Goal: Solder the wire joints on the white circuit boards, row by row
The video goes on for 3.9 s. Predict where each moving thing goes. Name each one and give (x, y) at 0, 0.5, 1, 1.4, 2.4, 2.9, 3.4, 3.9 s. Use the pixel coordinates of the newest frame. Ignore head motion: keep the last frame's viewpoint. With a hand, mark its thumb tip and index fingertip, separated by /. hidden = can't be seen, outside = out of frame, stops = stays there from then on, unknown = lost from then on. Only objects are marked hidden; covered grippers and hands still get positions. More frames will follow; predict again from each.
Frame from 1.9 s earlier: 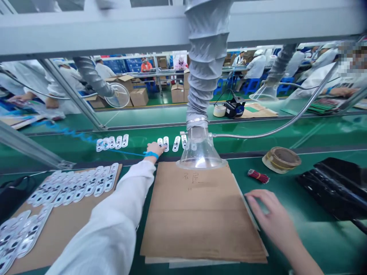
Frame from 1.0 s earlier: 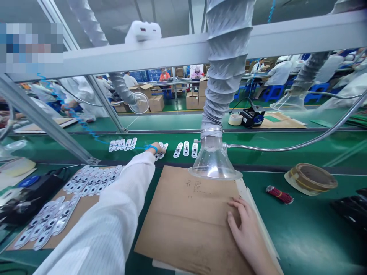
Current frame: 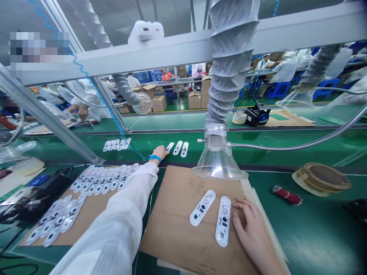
white oval circuit board: (202, 208) (202, 208) (202, 208) (202, 208) (212, 210) (206, 202) (207, 202) (211, 207)
white oval circuit board: (224, 221) (224, 221) (224, 221) (224, 221) (224, 210) (215, 207) (216, 209) (218, 210)
white oval circuit board: (169, 147) (202, 201) stops
white oval circuit board: (178, 147) (178, 147) (169, 145) (165, 145) (193, 190) (184, 196) (185, 193) (184, 200)
white oval circuit board: (185, 149) (185, 149) (175, 146) (169, 148) (195, 198) (191, 205) stops
left hand: (170, 150)/(165, 148) (189, 173)/(184, 171) (176, 148)/(172, 145) (171, 148)/(167, 145) (189, 197)/(184, 192) (179, 208)/(176, 205) (181, 205)/(179, 193) (174, 206)/(175, 198)
right hand: (235, 211)/(232, 207) (233, 210)/(232, 205) (234, 210)/(232, 206) (234, 209)/(232, 205) (211, 227)/(207, 217) (203, 224)/(201, 212) (202, 227)/(205, 208) (212, 228)/(213, 205)

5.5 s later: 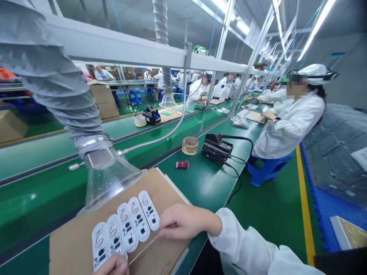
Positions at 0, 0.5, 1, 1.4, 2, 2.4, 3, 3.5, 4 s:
black soldering iron: (225, 137) (225, 137) (235, 154) (166, 194) (166, 197) (163, 198) (162, 200) (159, 199) (158, 205)
thin solder wire: (140, 249) (111, 240) (86, 233) (91, 231) (97, 229) (102, 226) (99, 227) (89, 235) (91, 234)
right hand: (157, 241)/(172, 237) (232, 147)/(228, 149) (240, 138)/(232, 143) (164, 191)/(170, 188) (165, 196)/(171, 197) (164, 195)/(170, 197) (161, 199)/(167, 199) (160, 194)/(166, 197) (155, 203)/(159, 204)

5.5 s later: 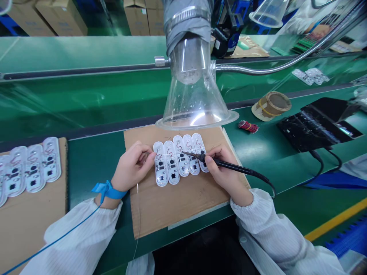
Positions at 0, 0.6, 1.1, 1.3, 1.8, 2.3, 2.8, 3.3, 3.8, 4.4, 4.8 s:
black soldering iron: (219, 162) (216, 162) (217, 163) (212, 166) (210, 167) (205, 168) (202, 166) (197, 168) (194, 168) (235, 169) (255, 186)
thin solder wire: (152, 153) (150, 152) (142, 160) (146, 159) (147, 159) (145, 159) (138, 158) (141, 158) (138, 157) (138, 155) (192, 167)
left hand: (152, 153)/(151, 156) (150, 152)/(149, 156) (140, 158)/(139, 164) (143, 158)/(143, 163) (144, 158)/(143, 162) (143, 158)/(142, 163) (135, 155)/(134, 161) (138, 156)/(137, 162) (135, 155)/(133, 161) (135, 155)/(140, 158) (191, 170)/(194, 173)
right hand: (204, 156)/(207, 158) (201, 156)/(204, 160) (203, 154)/(207, 160) (197, 159)/(201, 163) (194, 163)/(199, 165) (190, 163)/(194, 165) (187, 160)/(192, 164) (182, 165)/(186, 166) (178, 164)/(183, 165) (223, 160)/(224, 163) (245, 175)/(244, 180)

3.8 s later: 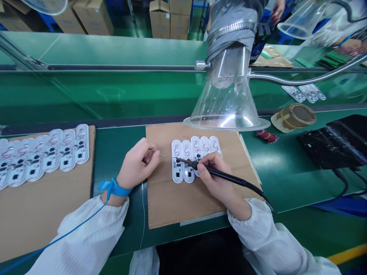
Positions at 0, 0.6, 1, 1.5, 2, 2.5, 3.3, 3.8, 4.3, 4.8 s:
black soldering iron: (212, 170) (254, 177) (274, 197) (270, 198) (270, 199) (268, 199) (264, 197) (257, 197) (257, 196) (252, 197)
thin solder wire: (159, 153) (159, 150) (210, 169) (211, 172) (211, 172) (210, 172) (200, 170) stops
left hand: (156, 150)/(155, 156) (157, 151)/(161, 153) (209, 172)/(212, 175) (208, 172)/(210, 175) (208, 172)/(209, 176) (208, 172)/(208, 176) (197, 171)/(200, 175) (199, 172)/(201, 176) stops
right hand: (196, 165)/(200, 166) (243, 167)/(242, 170) (264, 185)/(261, 190) (257, 186)/(255, 191) (257, 186)/(255, 190) (255, 187)/(253, 190) (251, 186)/(248, 188) (241, 186)/(242, 189) (242, 186)/(243, 189) (235, 187)/(238, 189)

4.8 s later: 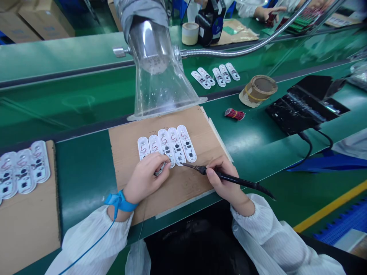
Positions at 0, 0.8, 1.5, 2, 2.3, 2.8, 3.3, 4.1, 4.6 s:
black soldering iron: (220, 175) (212, 173) (211, 175) (211, 174) (209, 175) (208, 176) (205, 179) (203, 178) (200, 180)
thin solder wire: (169, 161) (153, 161) (159, 162) (159, 162) (159, 163) (158, 164) (146, 166) (148, 171) (149, 170)
left hand: (167, 162)/(169, 167) (150, 162)/(151, 163) (158, 164)/(158, 169) (157, 164)/(158, 169) (158, 164)/(158, 169) (156, 165)/(157, 169) (142, 167)/(147, 167) (148, 173)/(148, 175) (148, 173)/(148, 176)
right hand: (205, 169)/(207, 170) (200, 166)/(201, 168) (198, 167)/(201, 170) (198, 167)/(200, 169) (196, 169)/(199, 170) (195, 170)/(197, 171) (192, 172)/(194, 172) (191, 173)/(193, 175) (186, 174)/(189, 175)

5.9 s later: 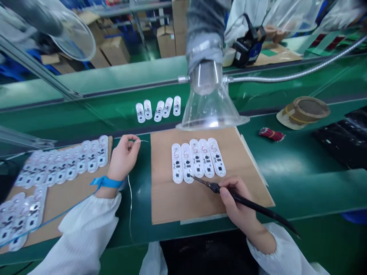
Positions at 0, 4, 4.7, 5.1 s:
black soldering iron: (231, 196) hidden (235, 185) (224, 196)
thin solder wire: (138, 141) hidden (116, 220) (204, 181)
white oval circuit board: (177, 105) (114, 110) (120, 132) (119, 140)
left hand: (138, 140)/(138, 140) (120, 116)/(112, 115) (135, 144)/(132, 153) (213, 185)/(205, 197)

